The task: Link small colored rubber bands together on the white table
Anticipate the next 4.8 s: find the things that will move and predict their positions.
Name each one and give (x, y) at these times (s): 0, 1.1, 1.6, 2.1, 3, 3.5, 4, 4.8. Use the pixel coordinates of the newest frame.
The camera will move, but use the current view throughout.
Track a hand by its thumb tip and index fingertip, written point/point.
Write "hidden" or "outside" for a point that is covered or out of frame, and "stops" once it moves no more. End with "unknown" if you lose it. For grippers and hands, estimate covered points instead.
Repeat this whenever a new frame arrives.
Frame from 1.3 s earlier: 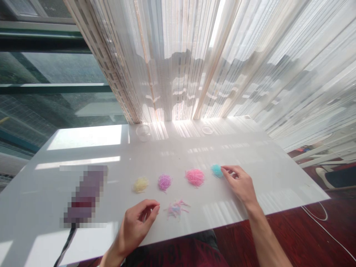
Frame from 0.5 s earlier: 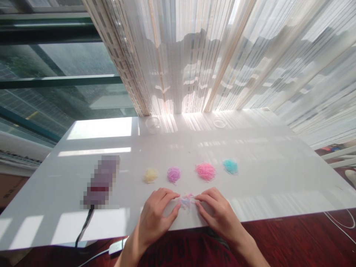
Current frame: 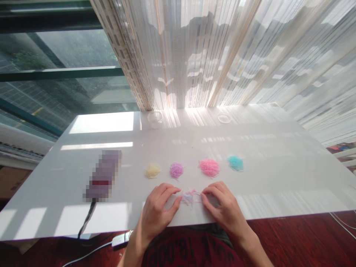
left hand: (178, 195)/(180, 193) (146, 173)/(148, 174) (147, 169)/(148, 170) (184, 199)/(186, 194) (179, 195)/(181, 196) (181, 204)/(185, 203) (180, 205)/(185, 204) (179, 198)/(182, 198)
right hand: (204, 193)/(204, 197) (204, 194)/(201, 196) (205, 191)/(202, 193) (206, 191)/(201, 191) (198, 196)/(194, 195) (189, 201)/(186, 205) (189, 201)/(186, 205) (189, 196)/(186, 200)

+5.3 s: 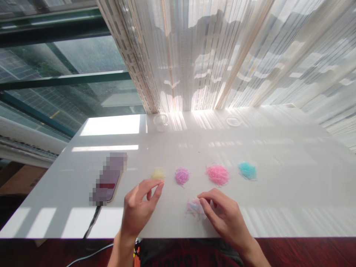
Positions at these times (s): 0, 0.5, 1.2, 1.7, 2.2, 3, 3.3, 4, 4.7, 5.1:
left hand: (161, 186)/(162, 185) (150, 177)/(152, 176) (188, 210)/(191, 203) (184, 211)/(187, 213) (183, 212)/(186, 214) (186, 216)/(189, 215) (187, 219)/(190, 219) (188, 219)/(190, 219) (192, 217)/(193, 214) (191, 218)/(194, 216)
right hand: (201, 199)/(198, 203) (203, 200)/(201, 203) (215, 209)/(210, 207) (210, 213)/(207, 217) (211, 212)/(206, 215) (196, 216)/(192, 213) (196, 218)/(193, 213) (200, 219)/(196, 220) (199, 216)/(197, 219) (199, 214)/(196, 217)

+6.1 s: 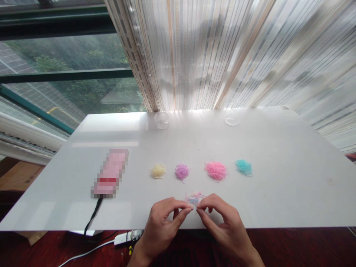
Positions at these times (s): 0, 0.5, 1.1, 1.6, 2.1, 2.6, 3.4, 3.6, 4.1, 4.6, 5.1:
small teal rubber band: (195, 208) (195, 206) (248, 166) hidden hidden hidden hidden hidden hidden hidden hidden
left hand: (189, 208)/(192, 209) (190, 208)/(194, 207) (183, 202)/(186, 201) (182, 202)/(184, 203) (178, 203)/(181, 202) (188, 199)/(190, 194) (190, 201)/(194, 202) stops
right hand: (200, 208)/(198, 211) (200, 206)/(197, 208) (253, 166)/(252, 167) (252, 167)/(251, 164) (250, 170)/(254, 164) (200, 205)/(196, 198) (199, 202)/(195, 200) (200, 201)/(197, 203) (201, 203)/(193, 197) (203, 201)/(199, 199) (203, 200)/(199, 199)

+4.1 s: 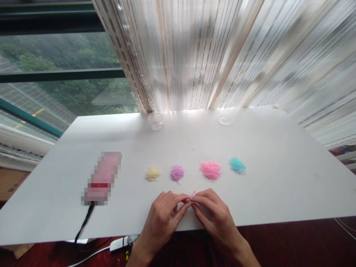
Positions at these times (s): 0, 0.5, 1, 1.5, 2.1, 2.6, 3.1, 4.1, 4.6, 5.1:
small yellow rubber band: hidden hidden hidden hidden hidden (192, 203) (191, 204) (148, 174) hidden hidden
left hand: (188, 204)/(190, 199) (187, 203)/(190, 200) (188, 202)/(189, 201) (190, 206)/(191, 203) (188, 204)/(190, 205) (187, 204)/(187, 208) (186, 205)/(187, 208) (145, 175)/(144, 174) (180, 205)/(182, 197) (183, 201)/(186, 202)
right hand: (196, 203)/(188, 198) (198, 201)/(194, 200) (198, 201)/(194, 200) (198, 202)/(195, 202) (198, 203)/(194, 203) (197, 204)/(194, 205) (197, 204)/(194, 204) (198, 203)/(195, 204) (206, 196)/(202, 196) (196, 203)/(193, 201)

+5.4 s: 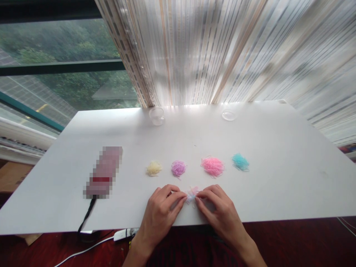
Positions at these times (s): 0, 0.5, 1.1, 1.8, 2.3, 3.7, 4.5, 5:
left hand: (183, 197)/(187, 197) (184, 198)/(187, 198) (194, 200)/(195, 193) (192, 197)/(194, 197) (194, 200)/(195, 198) (183, 199)/(186, 195) (195, 206)/(197, 201) (191, 204)/(196, 202)
right hand: (199, 197)/(197, 200) (201, 197)/(200, 200) (201, 197)/(199, 200) (200, 198)/(197, 196) (209, 195)/(205, 195) (196, 201)/(190, 194) (199, 202)/(197, 202) (199, 208)/(198, 204)

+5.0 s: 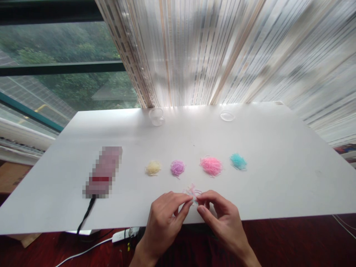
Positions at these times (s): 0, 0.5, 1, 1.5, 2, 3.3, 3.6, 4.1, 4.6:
small teal rubber band: (195, 199) (210, 189) (240, 162) hidden hidden hidden hidden hidden hidden
small purple rubber band: hidden hidden hidden hidden hidden (198, 192) (199, 192) (181, 166) hidden
left hand: (190, 202)/(194, 200) (188, 202)/(191, 198) (178, 198)/(181, 195) (183, 197)/(185, 194) (186, 196)/(188, 194) (195, 192)/(198, 194) (192, 193)/(195, 192) (182, 196)/(184, 197) (181, 196)/(183, 192)
right hand: (198, 206)/(197, 202) (216, 190)/(214, 191) (243, 161)/(242, 161) (198, 199)/(196, 194) (199, 195)/(197, 197) (202, 194)/(200, 196) (205, 193)/(203, 194) (183, 167)/(179, 168) (202, 192)/(198, 189)

